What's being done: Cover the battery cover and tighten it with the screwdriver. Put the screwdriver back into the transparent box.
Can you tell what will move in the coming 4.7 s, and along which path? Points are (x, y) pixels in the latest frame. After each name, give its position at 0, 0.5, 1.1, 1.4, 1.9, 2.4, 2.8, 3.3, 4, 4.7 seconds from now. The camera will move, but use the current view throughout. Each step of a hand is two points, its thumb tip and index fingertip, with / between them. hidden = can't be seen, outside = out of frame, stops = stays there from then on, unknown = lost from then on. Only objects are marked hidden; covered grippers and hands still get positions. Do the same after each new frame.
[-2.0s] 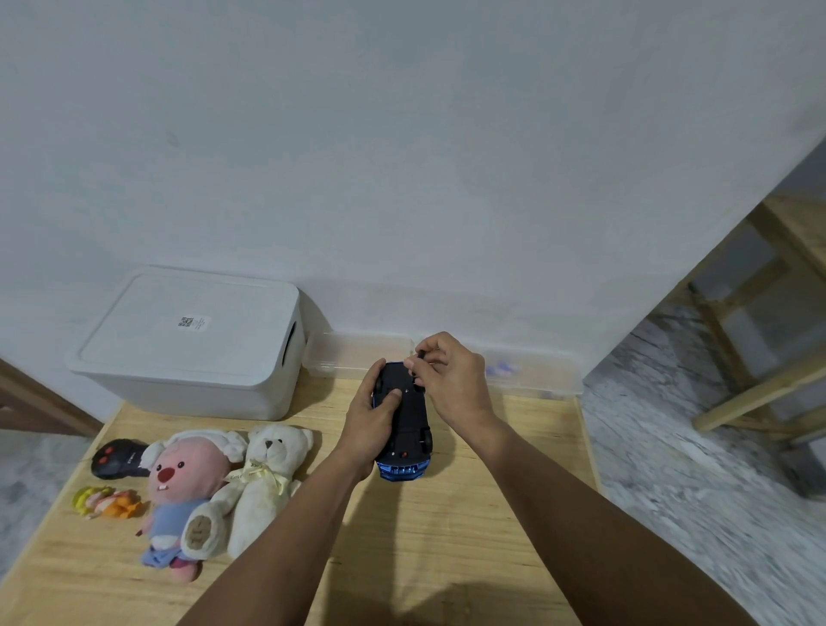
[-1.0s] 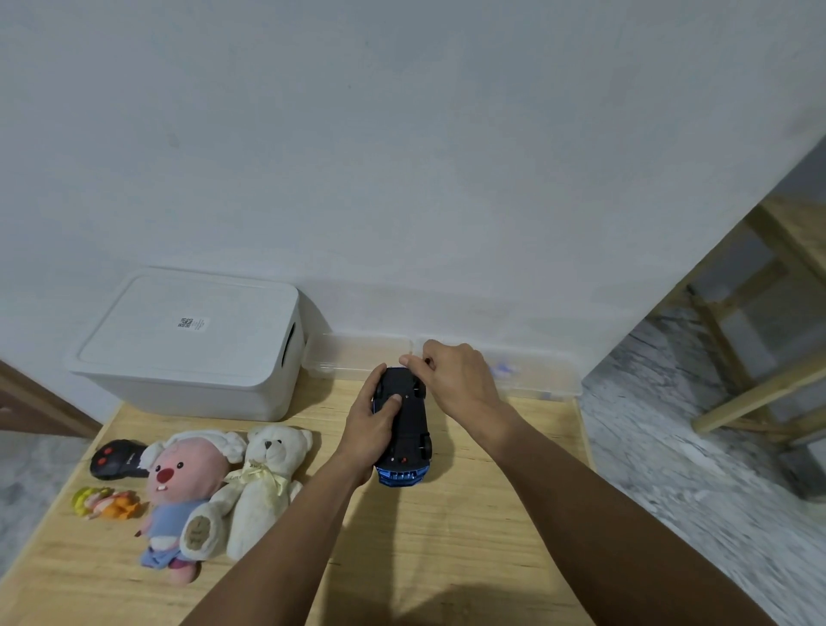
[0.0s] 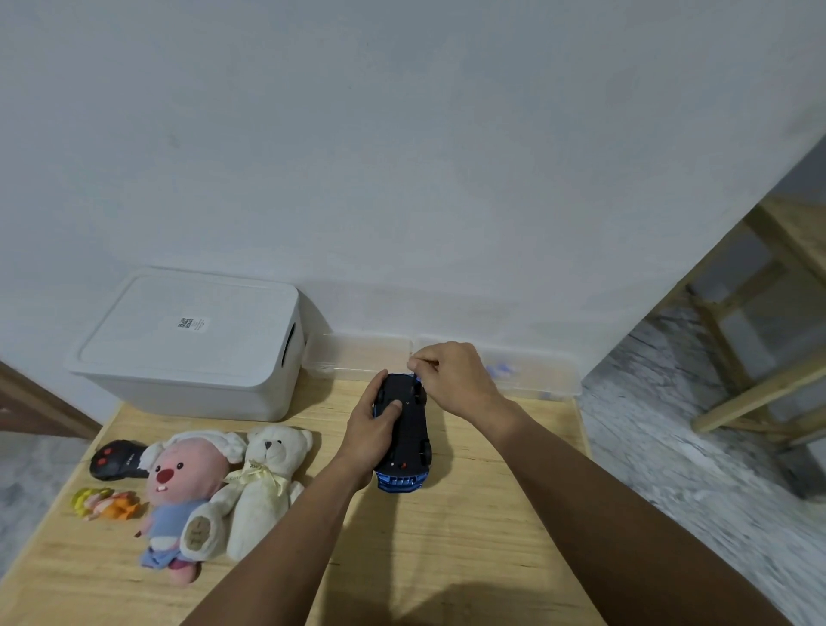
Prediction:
blue toy car: (403, 432) (401, 435) (394, 430) (378, 437) (346, 425) (374, 421) (420, 431) (449, 470) stops
small screwdriver: (414, 374) (412, 383) (409, 393) (408, 397) (399, 431) (420, 427) (448, 415) (450, 399) (452, 378) (405, 359)
left hand: (400, 401)/(390, 369) (397, 404)/(387, 372) (381, 412)/(393, 412) (363, 413)/(391, 414) (349, 417)/(360, 415) (388, 422)/(377, 415) (436, 428)/(412, 412) (448, 463)/(443, 459) (388, 395)/(383, 398) (343, 359)/(352, 368)
right hand: (412, 357)/(412, 374) (411, 353)/(444, 383) (416, 405)/(425, 401) (405, 411)/(414, 401) (417, 436)/(410, 436) (421, 437)/(419, 441) (441, 423)/(444, 429) (474, 453)/(469, 459) (454, 392)/(447, 383) (398, 365)/(389, 367)

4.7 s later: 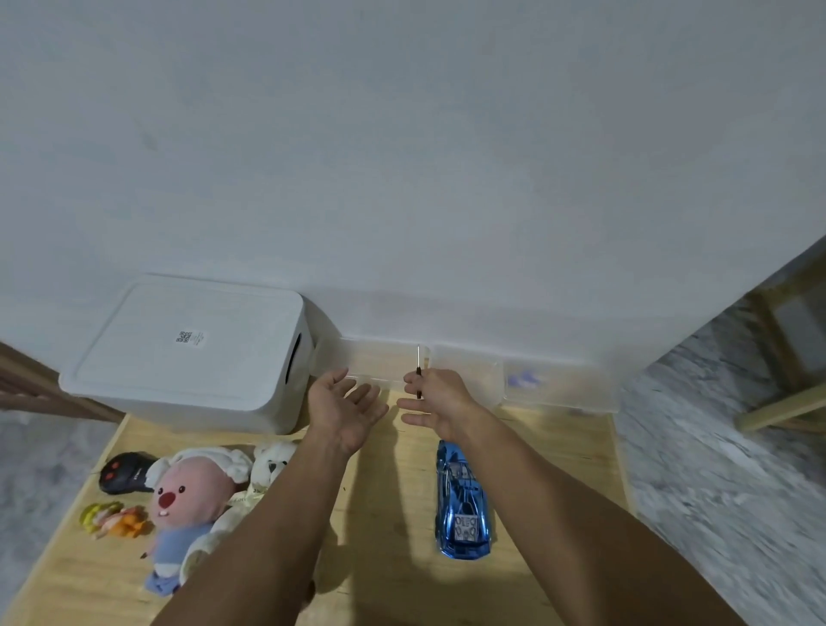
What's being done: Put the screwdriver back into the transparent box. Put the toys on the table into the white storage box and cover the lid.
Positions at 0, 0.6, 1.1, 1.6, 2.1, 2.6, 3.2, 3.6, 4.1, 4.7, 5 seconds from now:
small screwdriver: (419, 372) (425, 350) (397, 366) (383, 360) stops
left hand: (351, 373)/(362, 379) (362, 358)/(372, 352) (356, 350)/(371, 343) (372, 388)/(357, 381) (368, 422)/(348, 371) (392, 414)/(387, 361) (399, 419)/(395, 364) (398, 421)/(394, 364) (347, 436)/(350, 404) (162, 438)/(155, 447) (83, 382)/(84, 383)
right hand: (411, 380)/(402, 382) (420, 361)/(407, 361) (411, 373)/(407, 361) (418, 388)/(401, 366) (417, 410)/(397, 378) (478, 435)/(468, 396) (498, 411)/(519, 374) (507, 418)/(517, 374) (442, 413)/(441, 383) (321, 425)/(329, 411) (234, 403)/(263, 399)

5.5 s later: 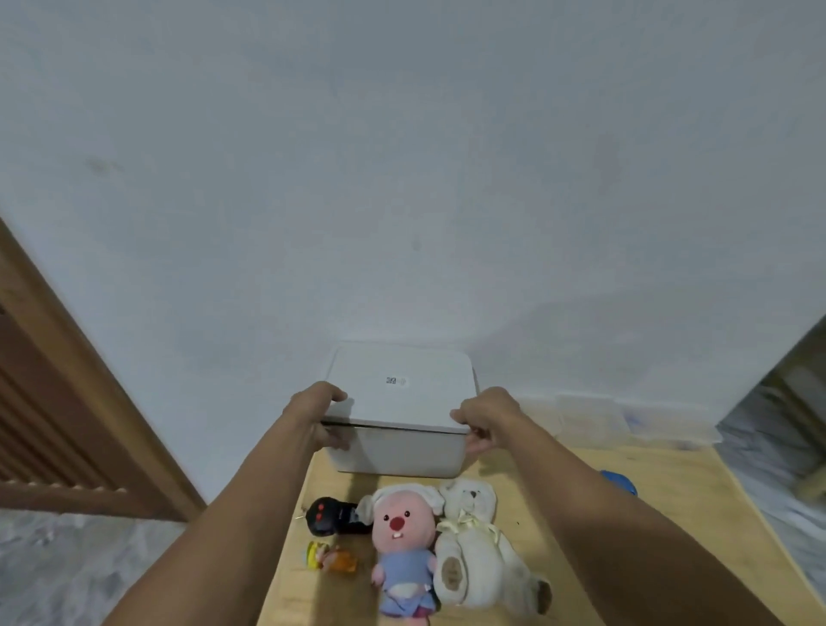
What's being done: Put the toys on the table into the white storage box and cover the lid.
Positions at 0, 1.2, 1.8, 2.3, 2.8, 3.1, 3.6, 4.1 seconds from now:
white storage box lid: (398, 385) (656, 438) (793, 602) (748, 617) (733, 584) stops
pink plush toy: (404, 546) (404, 546) (404, 546) (404, 546) (404, 546) (404, 546) (407, 566) (405, 548)
left hand: (347, 403)/(326, 404) (614, 470)/(601, 475) outside outside (624, 575)/(598, 574) (539, 514)/(521, 523) (446, 504)/(414, 483) (436, 526)/(419, 501)
right hand: (455, 422)/(464, 425) (785, 503)/(777, 495) outside outside (764, 577)/(785, 583) (664, 546)/(682, 542) (512, 523)/(516, 509) (457, 524)/(471, 481)

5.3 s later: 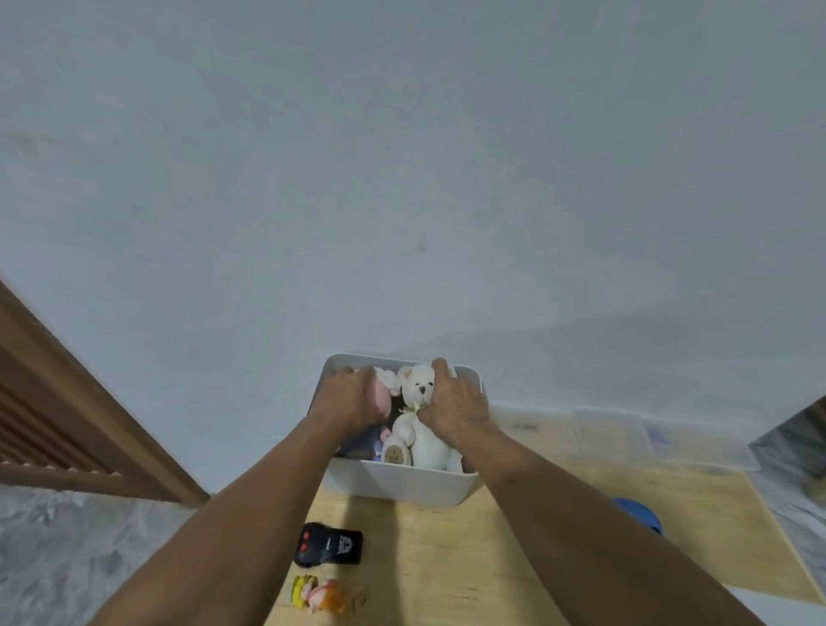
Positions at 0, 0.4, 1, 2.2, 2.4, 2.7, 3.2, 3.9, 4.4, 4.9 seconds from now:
pink plush toy: (373, 416) (372, 424) (362, 430) stops
black remote control: (328, 545) (328, 545) (328, 545) (340, 539) (343, 539) (330, 520) (372, 394) (424, 451) (430, 435) (441, 439)
small orange and yellow doll: (323, 595) (323, 595) (323, 595) (329, 596) (330, 598) (309, 583) (287, 470) (323, 400) (351, 397) (327, 385)
left hand: (386, 408)/(370, 391) (376, 410)/(371, 407) (322, 390)/(321, 368) (362, 594)/(310, 551) (339, 590)/(312, 555) (324, 585)/(299, 549) (305, 488)/(277, 440) (344, 413)/(315, 366) (369, 410)/(341, 362) (350, 398)/(316, 358)
right hand: (425, 406)/(435, 369) (416, 427)/(427, 393) (384, 424)/(376, 423) (360, 562)/(355, 529) (366, 562)/(356, 523) (346, 549)/(336, 497) (378, 430)/(371, 381) (448, 444)/(438, 441) (459, 435)/(450, 430) (380, 445)/(377, 446)

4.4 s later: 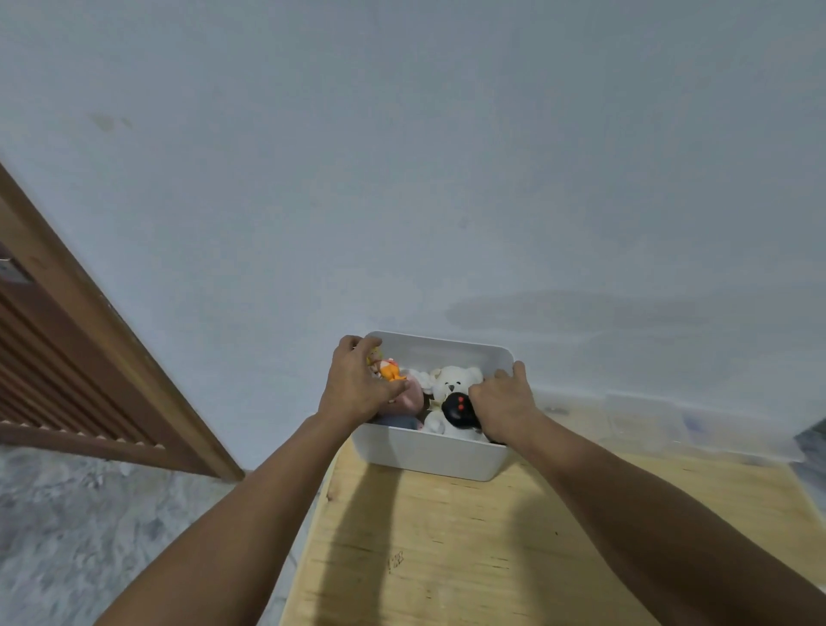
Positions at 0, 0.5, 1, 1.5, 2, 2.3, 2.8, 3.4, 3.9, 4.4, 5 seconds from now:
white storage box lid: (780, 581) (780, 581) (780, 581) (780, 581) (780, 581) (780, 581) (780, 581) (780, 581) (780, 581) (780, 581) outside
black remote control: (463, 410) (474, 414) (485, 418) (462, 424) (457, 424) (456, 420) (454, 420) (477, 424) stops
small orange and yellow doll: (388, 369) (366, 358) (372, 349) (402, 363) (426, 391) stops
left hand: (406, 381)/(379, 336) (388, 369)/(356, 331) (390, 361)/(361, 326) (408, 378)/(396, 338) (431, 414)/(433, 365) (425, 408)/(432, 369) (398, 383)/(390, 386) (400, 390)/(392, 376) (524, 380)/(509, 362) (775, 546)/(754, 545) outside
right hand: (492, 410)/(483, 405) (416, 417)/(412, 418) (418, 404)/(411, 391) (457, 405)/(444, 402) (470, 430)/(449, 402) (461, 426)/(450, 410) (459, 425)/(448, 408) (470, 410)/(466, 383) (604, 404)/(603, 395) outside outside

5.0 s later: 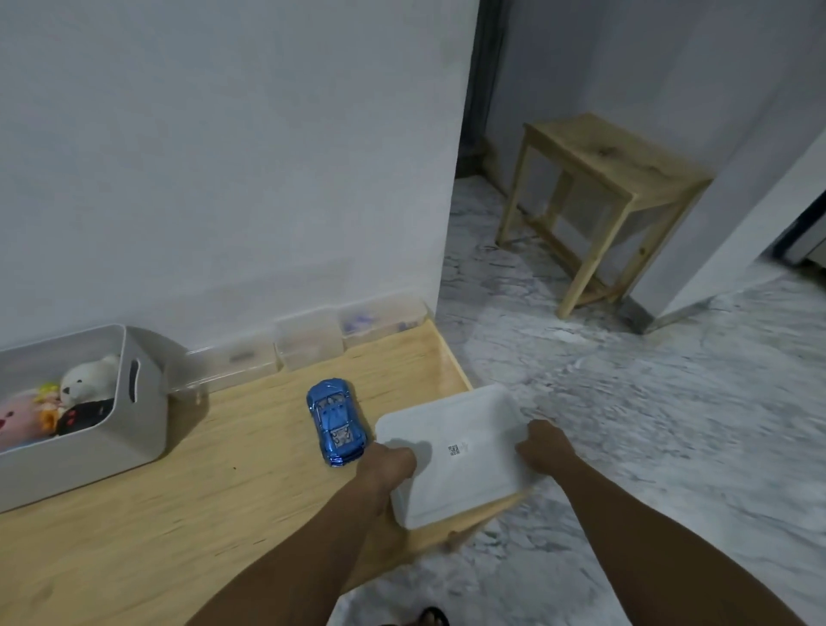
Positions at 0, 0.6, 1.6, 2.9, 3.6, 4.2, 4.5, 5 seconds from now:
white storage box lid: (458, 452) (446, 397) outside outside outside outside outside (0, 400)
left hand: (407, 469)/(394, 463) (392, 391)/(370, 397) outside outside outside outside outside outside
right hand: (518, 443)/(531, 431) (503, 370)/(526, 388) (128, 363)/(133, 365) (43, 359)/(79, 319) (37, 373)/(101, 340) (14, 376)/(52, 339) (44, 367)/(95, 323) (59, 392)/(94, 364)

